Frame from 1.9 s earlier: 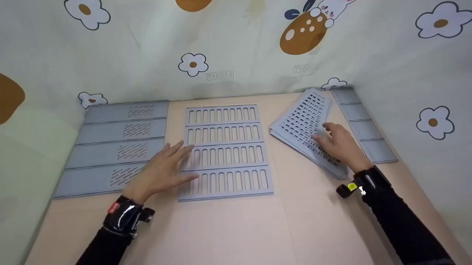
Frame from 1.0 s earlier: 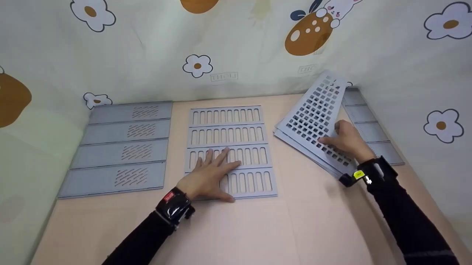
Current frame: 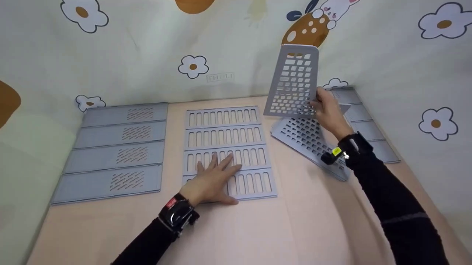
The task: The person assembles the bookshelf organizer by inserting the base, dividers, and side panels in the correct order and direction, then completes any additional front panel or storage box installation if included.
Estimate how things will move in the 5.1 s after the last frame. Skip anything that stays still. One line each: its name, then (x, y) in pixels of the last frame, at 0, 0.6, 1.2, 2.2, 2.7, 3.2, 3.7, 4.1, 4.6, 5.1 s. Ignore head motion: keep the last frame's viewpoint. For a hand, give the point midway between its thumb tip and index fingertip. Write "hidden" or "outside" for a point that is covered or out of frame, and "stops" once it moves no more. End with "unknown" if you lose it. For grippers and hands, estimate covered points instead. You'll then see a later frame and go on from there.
gray L-shaped perforated divider: (295, 90) (288, 91) (283, 84) (279, 82) (275, 83) (277, 83) (261, 82) (257, 81) (243, 83) (245, 83)
right hand: (308, 101) (301, 97) (296, 91) (292, 90) (291, 92) (316, 93) (302, 94) (304, 93) (288, 98) (290, 94)

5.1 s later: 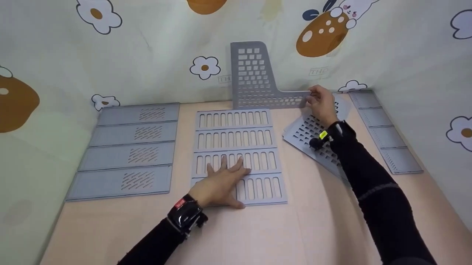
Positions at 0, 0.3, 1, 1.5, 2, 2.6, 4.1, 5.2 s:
gray L-shaped perforated divider: (257, 84) (251, 82) (246, 81) (236, 85) (234, 84) (220, 88) (211, 89) (211, 89)
gray L-shaped perforated divider: (307, 131) (307, 131) (307, 131) (307, 131) (307, 131) (307, 131) (307, 131) (332, 168)
right hand: (304, 96) (298, 98) (294, 98) (285, 98) (286, 98) (274, 98) (264, 99) (329, 144)

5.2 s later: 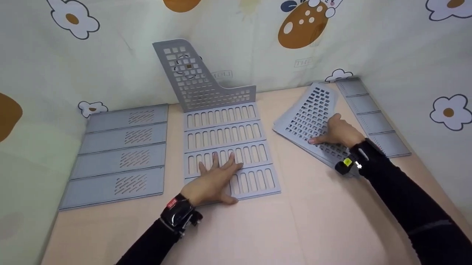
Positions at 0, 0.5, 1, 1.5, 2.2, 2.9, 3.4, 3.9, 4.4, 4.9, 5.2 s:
gray L-shaped perforated divider: (310, 123) (312, 112) (288, 91) (279, 92) (280, 92) (270, 94) (266, 95) (267, 95) (230, 98) (231, 96) (218, 97)
right hand: (320, 133) (320, 119) (295, 95) (288, 95) (289, 95) (280, 97) (284, 104) (307, 102) (272, 109) (283, 109) (270, 112)

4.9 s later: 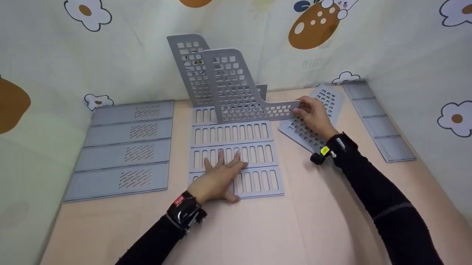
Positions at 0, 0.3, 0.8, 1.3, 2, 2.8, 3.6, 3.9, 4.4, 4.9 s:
gray L-shaped perforated divider: (239, 94) (225, 95) (209, 99) stops
gray L-shaped perforated divider: (329, 107) (329, 107) (329, 107) (329, 107) (325, 125) (323, 111) (298, 113) (278, 117) (227, 120) (206, 120)
right hand: (289, 110) (276, 112) (261, 113) (280, 120) (325, 129) (328, 112) (300, 117) (283, 121) (235, 123) (215, 125)

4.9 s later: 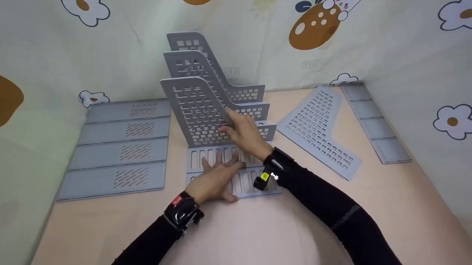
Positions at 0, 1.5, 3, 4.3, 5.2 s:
gray L-shaped perforated divider: (206, 119) (218, 90) stops
gray L-shaped perforated divider: (314, 127) (316, 126) (314, 134) (305, 139) (211, 159)
left hand: (239, 184) (240, 184) (244, 195) stops
right hand: (214, 124) (325, 139) (315, 145) (309, 152) (225, 160)

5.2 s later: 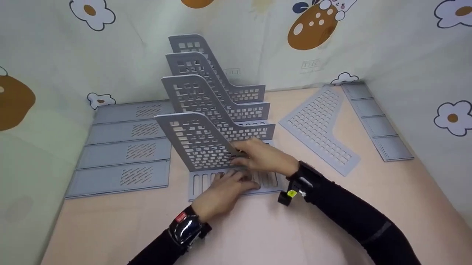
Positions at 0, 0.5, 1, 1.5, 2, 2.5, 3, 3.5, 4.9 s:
gray L-shaped perforated divider: (204, 148) (216, 136) stops
gray L-shaped perforated divider: (315, 126) (315, 126) (322, 124) (333, 130) (387, 96) (343, 147) (340, 159) (308, 162) (285, 160)
gray slotted base plate: (232, 172) (236, 169) (245, 164) (245, 165) (242, 162) (243, 166) (243, 166) (243, 166) (238, 166)
left hand: (246, 193) (249, 192) (256, 188) (257, 188) (246, 184) (220, 186) stops
right hand: (226, 158) (313, 137) (323, 140) (328, 139) (342, 128) (336, 169) (339, 176) (313, 177) (304, 178)

